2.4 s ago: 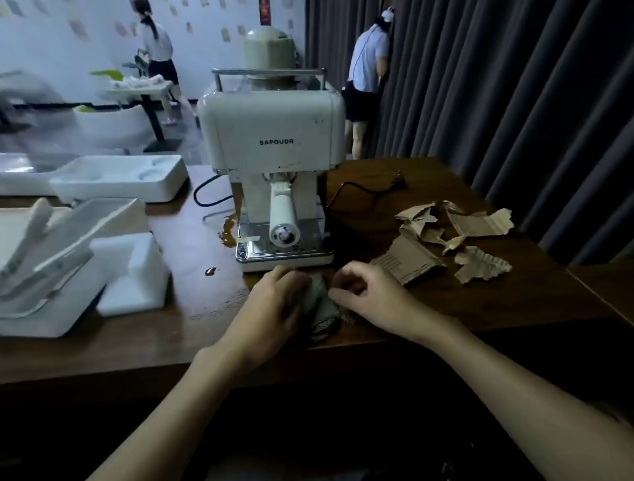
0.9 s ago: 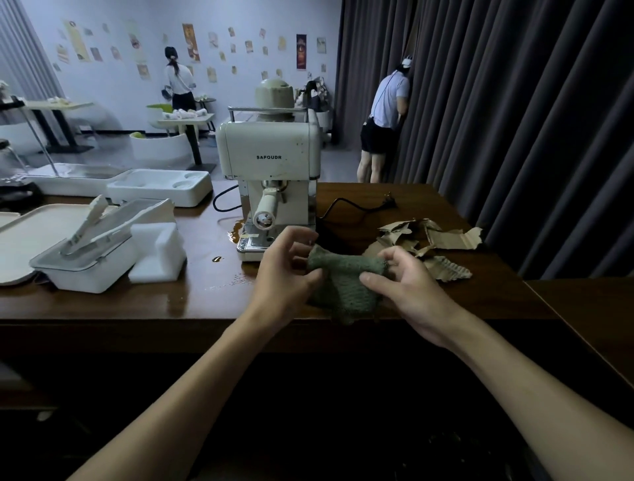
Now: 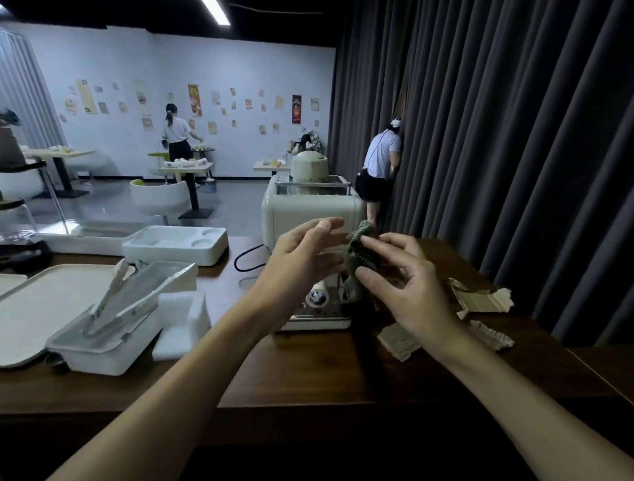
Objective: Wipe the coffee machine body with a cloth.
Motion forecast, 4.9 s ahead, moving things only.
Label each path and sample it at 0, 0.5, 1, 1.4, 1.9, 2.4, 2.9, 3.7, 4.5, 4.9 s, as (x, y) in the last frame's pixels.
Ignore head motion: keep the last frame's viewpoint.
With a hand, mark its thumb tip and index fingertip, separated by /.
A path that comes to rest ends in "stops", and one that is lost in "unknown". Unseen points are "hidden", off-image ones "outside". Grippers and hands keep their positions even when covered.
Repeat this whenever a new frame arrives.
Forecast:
dark green cloth: (361, 256) (328, 220) (302, 209) (286, 202) (305, 210) (320, 212) (315, 212) (329, 222) (305, 234) (291, 228)
left hand: (324, 224)/(348, 223) (282, 201)/(293, 186) (278, 197)/(286, 177) (270, 183)/(283, 181) (274, 194)/(283, 182) stops
right hand: (359, 271)/(360, 236) (327, 224)/(320, 208) (309, 220)/(305, 199) (291, 203)/(292, 196) (309, 218)/(307, 203) (323, 218)/(321, 202) (317, 217)/(317, 201) (331, 228)/(330, 213) (308, 237)/(309, 224) (285, 233)/(294, 218)

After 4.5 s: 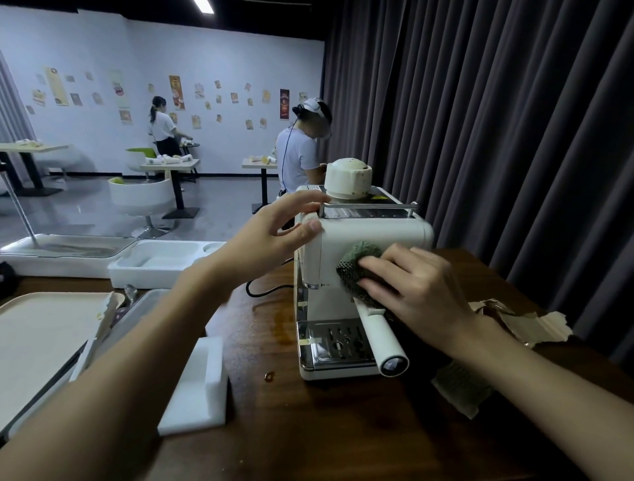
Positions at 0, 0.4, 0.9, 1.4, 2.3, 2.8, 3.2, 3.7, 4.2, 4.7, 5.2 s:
dark green cloth: (360, 270) (346, 265) (385, 262) (369, 260) (357, 255) (372, 263) (386, 271) (361, 269) (391, 246) (434, 249) (422, 250)
left hand: (324, 223)/(332, 200) (323, 222)/(333, 199) (321, 224)/(332, 197) (323, 223)/(334, 200) (307, 203)/(332, 201) (326, 230)/(334, 202) (328, 232)/(334, 203) (326, 230)/(333, 201) (330, 229)/(367, 194) (378, 223)/(373, 193) (412, 213)/(370, 210)
right hand: (364, 274)/(364, 257) (338, 272)/(348, 250) (383, 265)/(391, 240) (370, 262)/(372, 240) (360, 254)/(362, 228) (371, 270)/(376, 254) (383, 277)/(389, 260) (371, 277)/(366, 259) (396, 259)/(391, 235) (437, 248)/(436, 220) (416, 260)/(415, 221)

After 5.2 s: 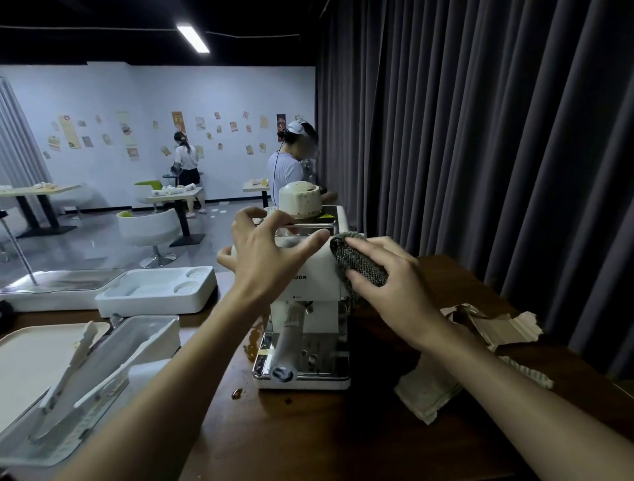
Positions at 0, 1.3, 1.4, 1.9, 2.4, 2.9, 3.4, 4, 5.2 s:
dark green cloth: (355, 262) (357, 253) (359, 256) (315, 263) (305, 268) (284, 281) (296, 281) (302, 296) (289, 256)
left hand: (331, 230)/(305, 229) (293, 230)/(269, 243) (291, 232)/(263, 243) (279, 237)/(280, 221) (266, 242)/(270, 221) (258, 234)/(270, 216) (266, 240)/(271, 220) (272, 241)/(271, 223) (274, 269)/(281, 234)
right hand: (350, 271)/(347, 236) (352, 248)/(351, 225) (353, 250)/(353, 226) (317, 261)/(314, 233) (291, 283)/(306, 250) (285, 290)/(287, 265) (299, 290)/(300, 268) (310, 304)/(304, 283) (300, 265)/(289, 239)

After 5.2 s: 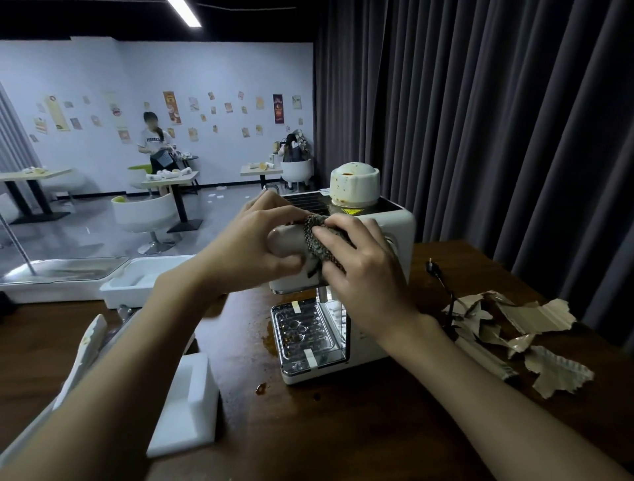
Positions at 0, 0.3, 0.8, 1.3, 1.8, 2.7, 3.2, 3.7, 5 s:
dark green cloth: (322, 244) (346, 235) (375, 245) (414, 252) (392, 285) (389, 296) (397, 299) (387, 306) (367, 330)
left hand: (309, 259)/(311, 219) (311, 254)/(315, 216) (311, 253)/(316, 215) (310, 253)/(316, 215) (312, 255)/(316, 217) (311, 254)/(315, 217) (321, 263)/(311, 222) (329, 267)/(321, 221) (329, 267)/(321, 219)
right hand: (334, 254)/(322, 224) (347, 244)/(343, 209) (372, 230)/(371, 209) (409, 254)/(411, 228) (381, 280)/(402, 263) (384, 296)/(396, 277) (391, 299)/(402, 281) (382, 304)/(393, 286) (373, 322)/(385, 309)

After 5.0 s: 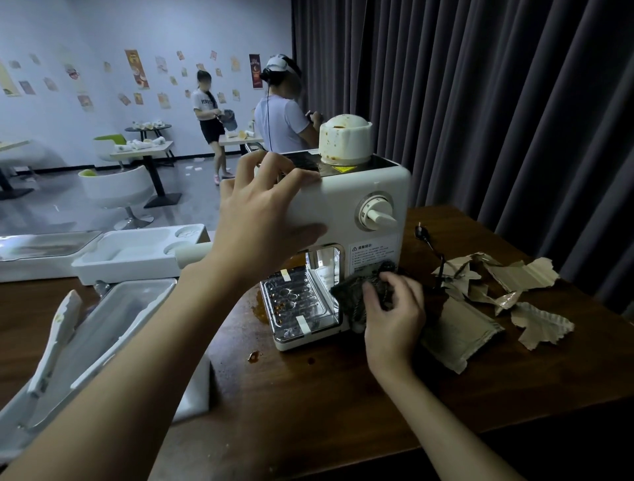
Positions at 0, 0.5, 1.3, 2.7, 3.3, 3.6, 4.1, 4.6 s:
dark green cloth: (361, 294) (380, 293) (382, 307) (329, 331) (371, 312) (365, 308) (368, 302) (366, 289)
left hand: (322, 229)/(310, 178) (320, 230)/(308, 177) (311, 239)/(306, 177) stops
right hand: (366, 286)/(378, 272) (367, 295)/(392, 277) (380, 304)/(395, 294) (329, 325)/(344, 319) (370, 311)/(383, 298) (361, 310)/(375, 295) (364, 301)/(376, 288) (367, 285)/(378, 266)

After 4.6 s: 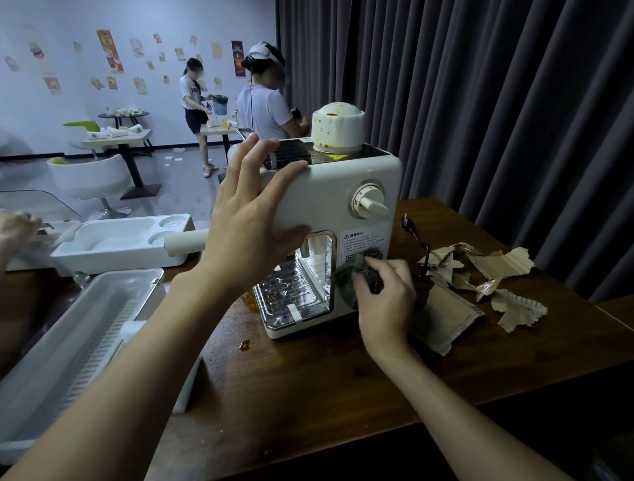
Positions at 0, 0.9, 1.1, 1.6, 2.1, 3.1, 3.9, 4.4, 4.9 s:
dark green cloth: (357, 276) (381, 234) (402, 188) (404, 182) (384, 233) (392, 225) (347, 174) (322, 213) (296, 206)
left hand: (306, 229)/(298, 167) (305, 228)/(298, 167) (306, 229)/(299, 167) (305, 228)/(298, 167) (304, 228)/(298, 166) (298, 232)/(284, 169) (290, 216)/(286, 171) (270, 230)/(286, 170) (249, 182)/(279, 162)
right hand: (358, 272)/(368, 254) (388, 233)/(393, 212) (408, 191)/(410, 169) (406, 184)/(406, 162) (389, 234)/(388, 215) (399, 218)/(404, 206) (356, 194)/(347, 173) (309, 222)/(329, 195) (304, 221)/(299, 197)

